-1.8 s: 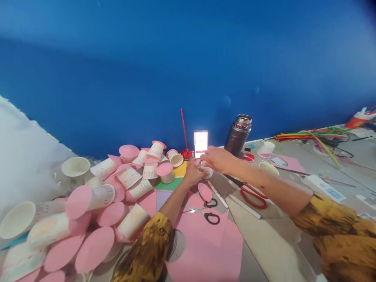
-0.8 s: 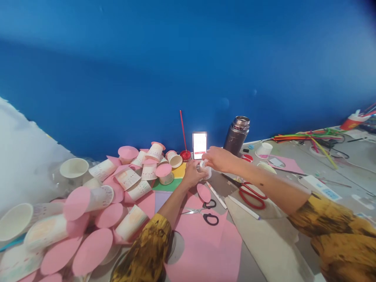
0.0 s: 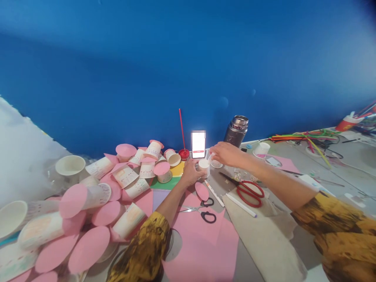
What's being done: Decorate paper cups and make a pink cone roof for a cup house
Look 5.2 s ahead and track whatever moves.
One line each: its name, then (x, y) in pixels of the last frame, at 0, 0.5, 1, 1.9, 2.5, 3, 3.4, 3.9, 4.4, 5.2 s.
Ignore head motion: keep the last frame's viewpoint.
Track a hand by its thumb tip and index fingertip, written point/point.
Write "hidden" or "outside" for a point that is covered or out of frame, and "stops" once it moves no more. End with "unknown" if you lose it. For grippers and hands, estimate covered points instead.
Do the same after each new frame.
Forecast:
pink paper cone roof: (201, 191) (201, 191) (201, 191) (201, 191) (203, 189) (202, 159) (201, 164) stops
white glue stick: (209, 157) (202, 163) (206, 153) (225, 150) (234, 167) stops
left hand: (206, 173)/(202, 163) (206, 174)/(202, 165) (206, 173)/(202, 163) (196, 162)/(196, 155) (198, 187)/(199, 191) (203, 160)/(197, 159) (201, 166)/(195, 163) (209, 168)/(205, 157) (208, 165)/(205, 156) (209, 165)/(208, 160)
right hand: (213, 156)/(211, 157) (205, 164)/(204, 163) (206, 155)/(205, 154) (227, 152)/(225, 151) (239, 171)/(235, 170) (239, 174)/(234, 168) stops

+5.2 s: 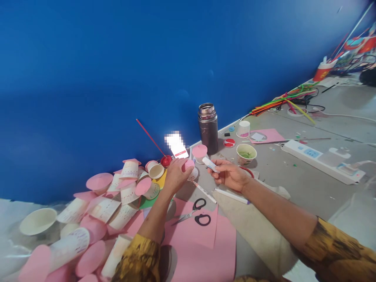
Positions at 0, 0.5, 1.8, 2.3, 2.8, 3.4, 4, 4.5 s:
decorated white paper cup: (193, 173) (193, 173) (193, 168) (202, 168) (203, 167) (204, 168) (202, 170) (205, 165)
pink paper cone roof: (189, 165) (189, 165) (181, 161) (188, 160) (188, 161) (190, 162) (188, 164) (191, 157)
white glue stick: (210, 164) (210, 164) (215, 169) (222, 168) (221, 174) (221, 173) (219, 173) (227, 163)
left hand: (191, 166)/(190, 161) (191, 166)/(191, 162) (189, 164)/(172, 147) (177, 161)/(182, 148) (197, 168)/(190, 152) (193, 164)/(190, 153) (188, 162)/(188, 155) (178, 158)/(181, 151)
right hand: (214, 170)/(209, 165) (214, 170)/(209, 165) (204, 172)/(205, 174) (206, 173)/(212, 177) (210, 178)/(220, 184) (209, 177)/(218, 183) (209, 178)/(215, 183) (211, 168)/(217, 173)

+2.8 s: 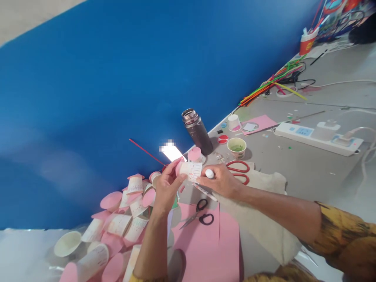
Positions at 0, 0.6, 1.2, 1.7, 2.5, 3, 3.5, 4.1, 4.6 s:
decorated white paper cup: (192, 171) (193, 171) (193, 173) (193, 168) (191, 181) (194, 186) (192, 184) (195, 185) (145, 184)
pink paper cone roof: (179, 168) (181, 168) (181, 170) (180, 164) (181, 172) (189, 172) (196, 176) (198, 177) (131, 176)
white glue stick: (209, 173) (209, 173) (208, 173) (212, 162) (207, 171) (207, 175) (214, 169) (213, 174) (211, 176)
left hand: (186, 173)/(180, 159) (182, 169)/(181, 159) (179, 168)/(181, 162) (168, 166)/(172, 159) (171, 184)/(170, 159) (188, 190)/(187, 168) (201, 186)/(191, 173) (204, 189)/(193, 174) (140, 181)/(140, 181)
right hand: (199, 179)/(210, 183) (199, 179)/(208, 183) (199, 179)/(206, 183) (198, 170)/(206, 173) (202, 177)/(204, 177) (202, 181)/(207, 181) (202, 171)/(202, 164) (203, 173)/(200, 165) (201, 174)/(201, 169)

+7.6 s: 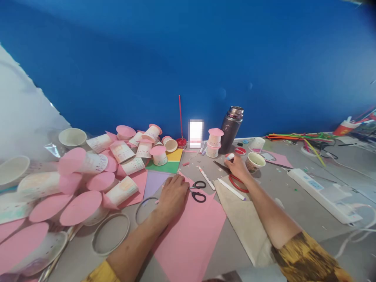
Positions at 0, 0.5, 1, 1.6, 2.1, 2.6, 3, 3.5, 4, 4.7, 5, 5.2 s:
black-handled scissors: (195, 190) (194, 191) (195, 179) (212, 163) (210, 166) (207, 165) (210, 166) (215, 168) (217, 175) stops
left hand: (186, 188)/(188, 191) (184, 189)/(188, 192) (187, 185)/(187, 188) (170, 168)/(171, 168) (189, 186)/(194, 191) (189, 187)/(193, 191) (189, 188)/(190, 193) (189, 191)/(189, 197) (191, 194)/(191, 198) (198, 192)/(191, 201) (200, 196)/(194, 199) (195, 195)/(197, 193)
right hand: (225, 159)/(225, 158) (223, 163)/(226, 164) (215, 170)/(209, 169) (213, 167)/(209, 162) (212, 169)/(208, 166) (210, 169)/(208, 165) (212, 170)/(210, 165) (219, 169)/(221, 171) (219, 171)/(221, 177) (203, 186)/(212, 192) (201, 190)/(207, 196) (201, 191)/(206, 196)

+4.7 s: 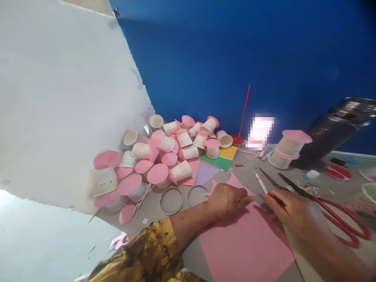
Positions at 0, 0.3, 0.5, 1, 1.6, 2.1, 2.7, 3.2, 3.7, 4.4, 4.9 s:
pink paper sheet with cutouts: (246, 237) (246, 237) (246, 237) (246, 237) (245, 234) (241, 223) (238, 220) stops
plain white paper cup: (156, 123) (156, 123) (156, 123) (156, 123) (156, 123) (156, 123) (158, 124) (159, 124) (159, 123) (207, 131) (258, 184)
left hand: (253, 201)/(241, 205) (255, 205)/(245, 205) (248, 202)/(250, 200) (248, 201)/(250, 199) (234, 256)/(243, 221) (224, 231)/(237, 217) (158, 121)/(158, 125) unknown
right hand: (263, 197)/(273, 209) (258, 200)/(263, 209) (257, 200)/(261, 208) (249, 210)/(253, 215) (250, 214)/(251, 210) (250, 210)/(248, 209) (250, 206)/(249, 212) (251, 204)/(251, 211) (251, 204)/(253, 211) (257, 195)/(255, 188) (267, 192)/(266, 177)

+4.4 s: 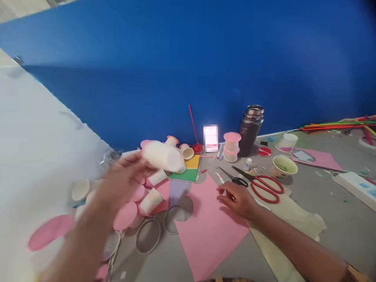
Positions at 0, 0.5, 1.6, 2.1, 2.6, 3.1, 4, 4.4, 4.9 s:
plain white paper cup: (164, 157) (218, 187) (199, 190) (199, 190) (202, 193) (202, 195) (205, 198) stops
white marker with peach tip: (221, 179) hidden (226, 186) (230, 182) (237, 192) (234, 205) (231, 210) (230, 210) (230, 207)
left hand: (149, 158)/(148, 157) (222, 201)/(213, 180) (193, 187)/(201, 184) (192, 187)/(201, 183) (193, 187)/(203, 185) (194, 186)/(205, 188) (196, 187)/(202, 191) stops
right hand: (217, 198)/(216, 192) (219, 196)/(219, 181) (228, 183)/(228, 183) (226, 180)/(222, 174) (226, 198)/(222, 194) (225, 210)/(221, 207) (220, 214)/(218, 213) (219, 215)/(218, 212) (219, 213)/(218, 210)

